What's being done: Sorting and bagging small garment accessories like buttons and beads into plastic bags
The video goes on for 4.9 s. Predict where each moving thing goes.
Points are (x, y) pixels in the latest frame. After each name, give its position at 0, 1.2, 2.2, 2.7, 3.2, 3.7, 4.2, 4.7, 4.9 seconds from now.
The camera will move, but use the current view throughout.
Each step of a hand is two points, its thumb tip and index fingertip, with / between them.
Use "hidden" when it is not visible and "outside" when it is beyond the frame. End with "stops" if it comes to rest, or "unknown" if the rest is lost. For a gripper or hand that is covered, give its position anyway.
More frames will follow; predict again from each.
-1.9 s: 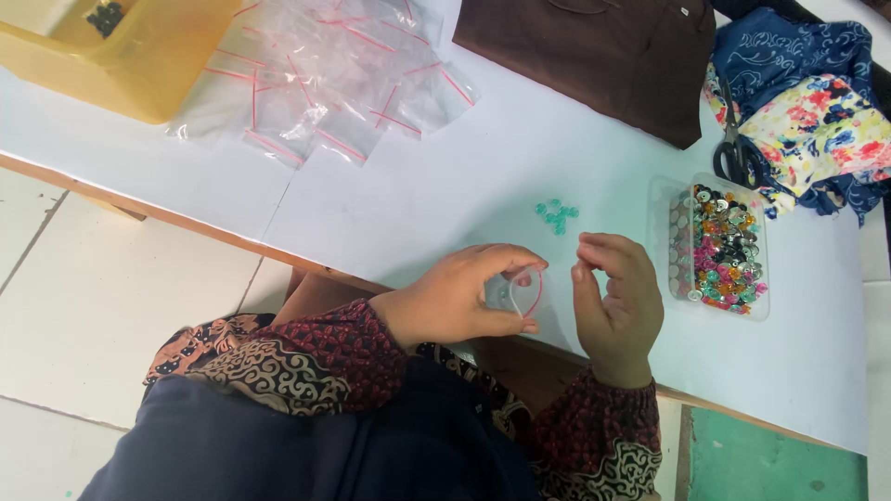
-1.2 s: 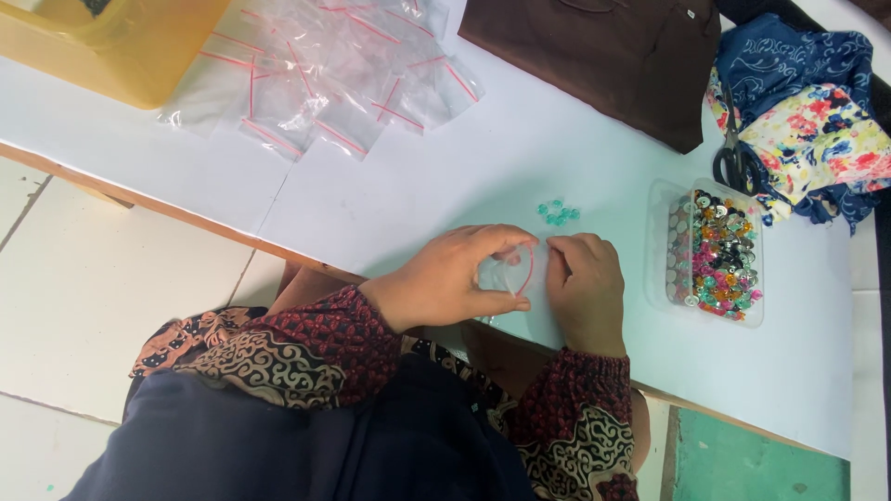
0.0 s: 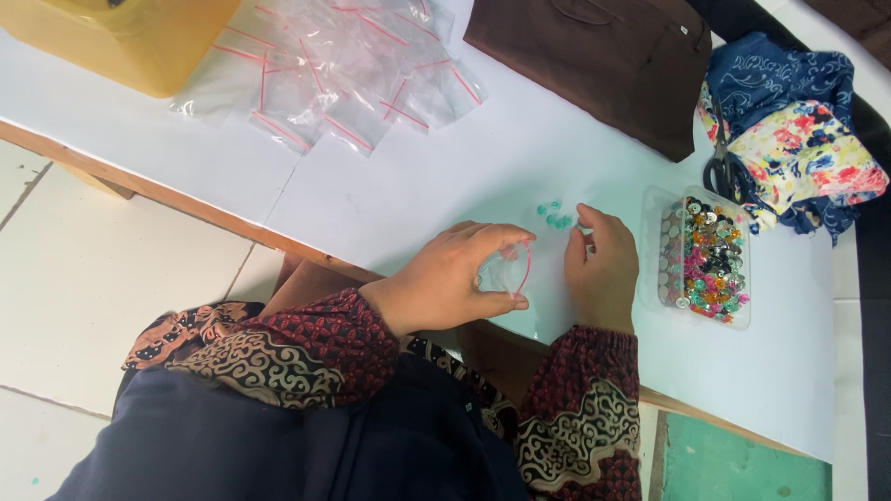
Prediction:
small clear zip bag: (505, 270) (518, 281) (512, 282) (513, 282) (496, 242) (509, 285) (514, 289) (510, 303) (510, 294)
teal button: hidden (552, 227) (564, 276) (576, 294) hidden hidden hidden hidden hidden
teal button: hidden hidden (563, 226) (563, 226) (563, 226) (551, 222) (567, 296) hidden hidden
left hand: (522, 302)/(527, 237) (541, 313)/(545, 250) (532, 313)/(537, 253) (533, 314)/(540, 249) (520, 272)/(522, 203) (529, 318)/(538, 257) (533, 322)/(537, 263) (528, 349)/(547, 289) (527, 333)/(537, 277)
right hand: (578, 232)/(581, 210) (563, 241)/(555, 229) (567, 276)/(566, 278) (580, 298)/(582, 297) (611, 266)/(610, 264) (553, 242)/(548, 227) (564, 295)/(570, 292) (555, 222)/(544, 205) (553, 226)/(531, 216)

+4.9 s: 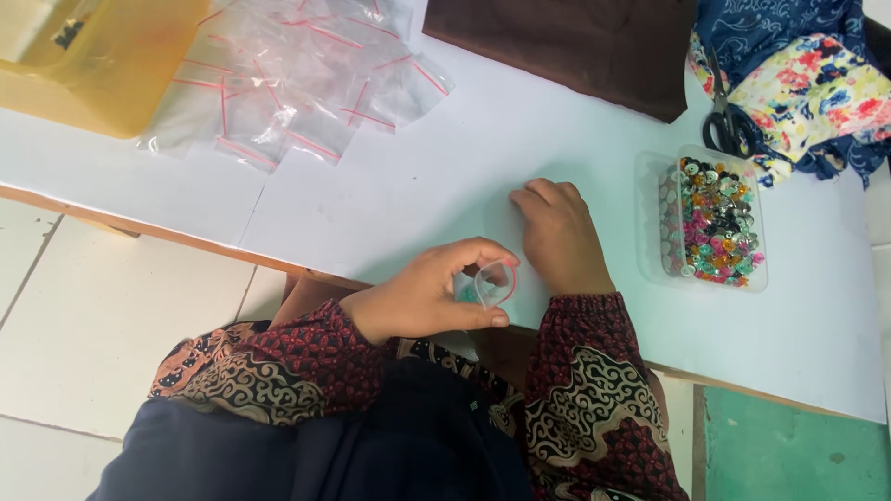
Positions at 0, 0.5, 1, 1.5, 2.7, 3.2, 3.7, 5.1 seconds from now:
small clear zip bag: (486, 284) (492, 282) (500, 293) (515, 304) (538, 276) (549, 285) (537, 298) (484, 295)
teal button: (529, 207) (553, 243) (531, 282) hidden hidden hidden hidden hidden
left hand: (506, 322)/(513, 263) (513, 317)/(514, 260) (524, 331)/(524, 272) (531, 339)/(536, 269) (515, 281)/(517, 280) (525, 281)/(527, 280) (521, 280)/(524, 275) (455, 286)/(464, 282)
right hand: (536, 207)/(513, 200) (549, 246)/(554, 236) (526, 289)/(534, 282) (519, 328)/(527, 326) (527, 317)/(546, 345) (544, 298)/(543, 303) (544, 299)/(544, 297) (516, 295)/(512, 297)

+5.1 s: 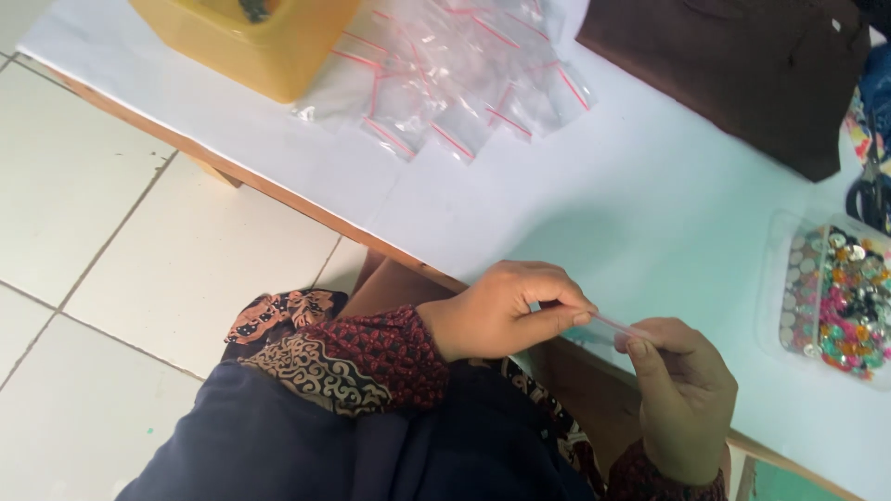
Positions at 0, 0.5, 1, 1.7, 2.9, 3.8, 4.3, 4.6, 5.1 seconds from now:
small clear zip bag: (601, 331) (526, 295) (430, 200) outside outside hidden hidden hidden hidden
left hand: (584, 320)/(593, 318) (501, 288)/(510, 283) (391, 230)/(403, 183) outside (464, 294)/(469, 272) (587, 409)/(620, 362) (731, 392)/(789, 364) (722, 370)/(794, 344) (713, 377)/(799, 354)
right hand: (635, 339)/(629, 339) (528, 316)/(527, 304) (460, 217)/(449, 212) outside (488, 299)/(487, 270) (625, 363)/(637, 341) (793, 393)/(807, 378) (816, 391)/(836, 375) (811, 397)/(830, 378)

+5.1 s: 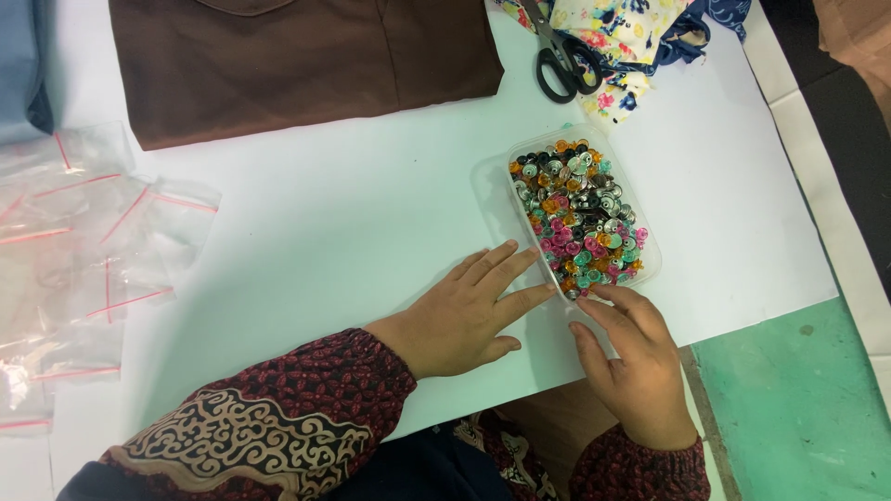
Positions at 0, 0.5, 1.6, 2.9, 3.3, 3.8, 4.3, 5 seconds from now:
silver button: hidden hidden hidden hidden (611, 227) (426, 299) (418, 269) (431, 281)
left hand: (513, 347)/(550, 289) (513, 350)/(550, 289) (509, 341)/(542, 282) (512, 333)/(537, 289) (515, 309)/(528, 287) (417, 302)/(427, 288) (392, 297)/(403, 293) (402, 302)/(407, 292)
right hand: (578, 324)/(580, 299) (617, 230)/(599, 198) (615, 218)/(600, 196) (604, 226)/(597, 214) (619, 225)/(609, 218) (422, 293)/(414, 294) (417, 276)/(411, 269) (488, 286)/(479, 284)

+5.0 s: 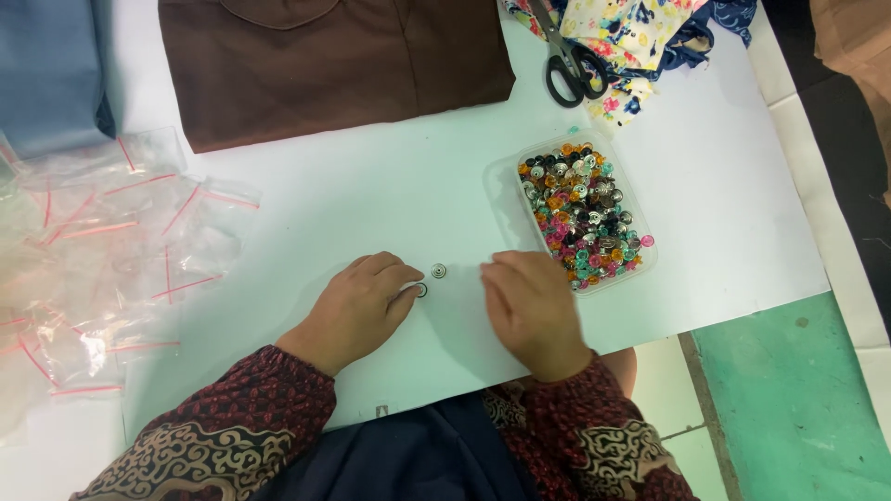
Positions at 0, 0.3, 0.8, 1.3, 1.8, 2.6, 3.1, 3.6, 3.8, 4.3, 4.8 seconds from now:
silver button: hidden hidden hidden (600, 243) (441, 286) (448, 289) stops
silver button: hidden hidden hidden hidden hidden hidden hidden hidden (612, 222) (448, 264) (443, 268)
left hand: (412, 288)/(417, 279) (479, 254)/(481, 243) (528, 195)/(521, 195) (504, 229)/(496, 232) (415, 281)/(407, 277) (474, 253)/(474, 243) (525, 166)/(518, 171) (527, 173)/(527, 174) (518, 190)/(514, 208) (406, 254)/(401, 258) (405, 248)/(404, 248)
right hand: (488, 274)/(481, 272) (605, 245)/(599, 229) (588, 238)/(574, 232) (610, 246)/(599, 246) (439, 280)/(429, 284) (608, 244)/(595, 235) (600, 227)/(594, 204) (609, 222)/(595, 210) (627, 233)/(610, 221) (448, 258)/(440, 259) (453, 281)/(446, 264)

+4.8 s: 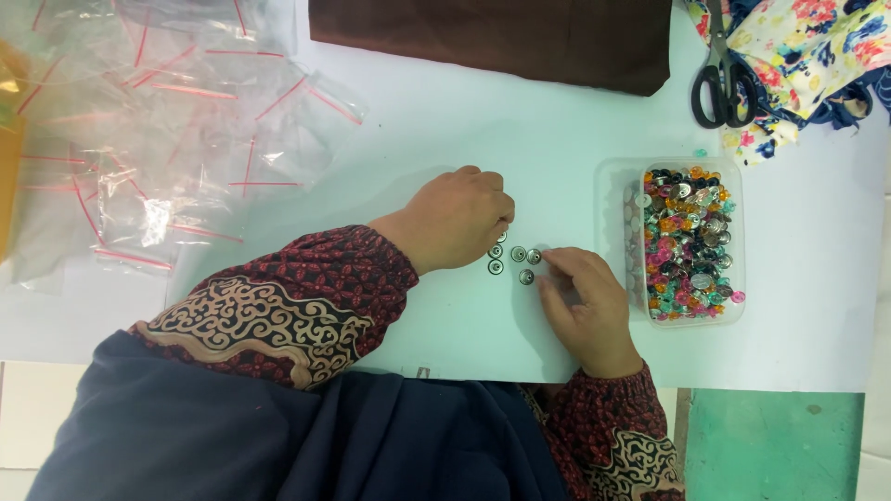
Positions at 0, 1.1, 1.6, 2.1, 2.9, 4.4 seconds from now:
dark-rimmed silver button: hidden hidden (753, 286) (704, 308) (529, 233) hidden
left hand: (500, 222)/(495, 220) (652, 184)/(645, 188) (708, 223)/(690, 229) (663, 231)/(659, 232) (467, 216)/(464, 222) (584, 257)/(589, 250)
right hand: (541, 273)/(542, 254) (700, 245)/(700, 235) (761, 285)/(755, 283) (716, 308)/(709, 304) (544, 225)/(536, 223) (764, 306)/(757, 299)

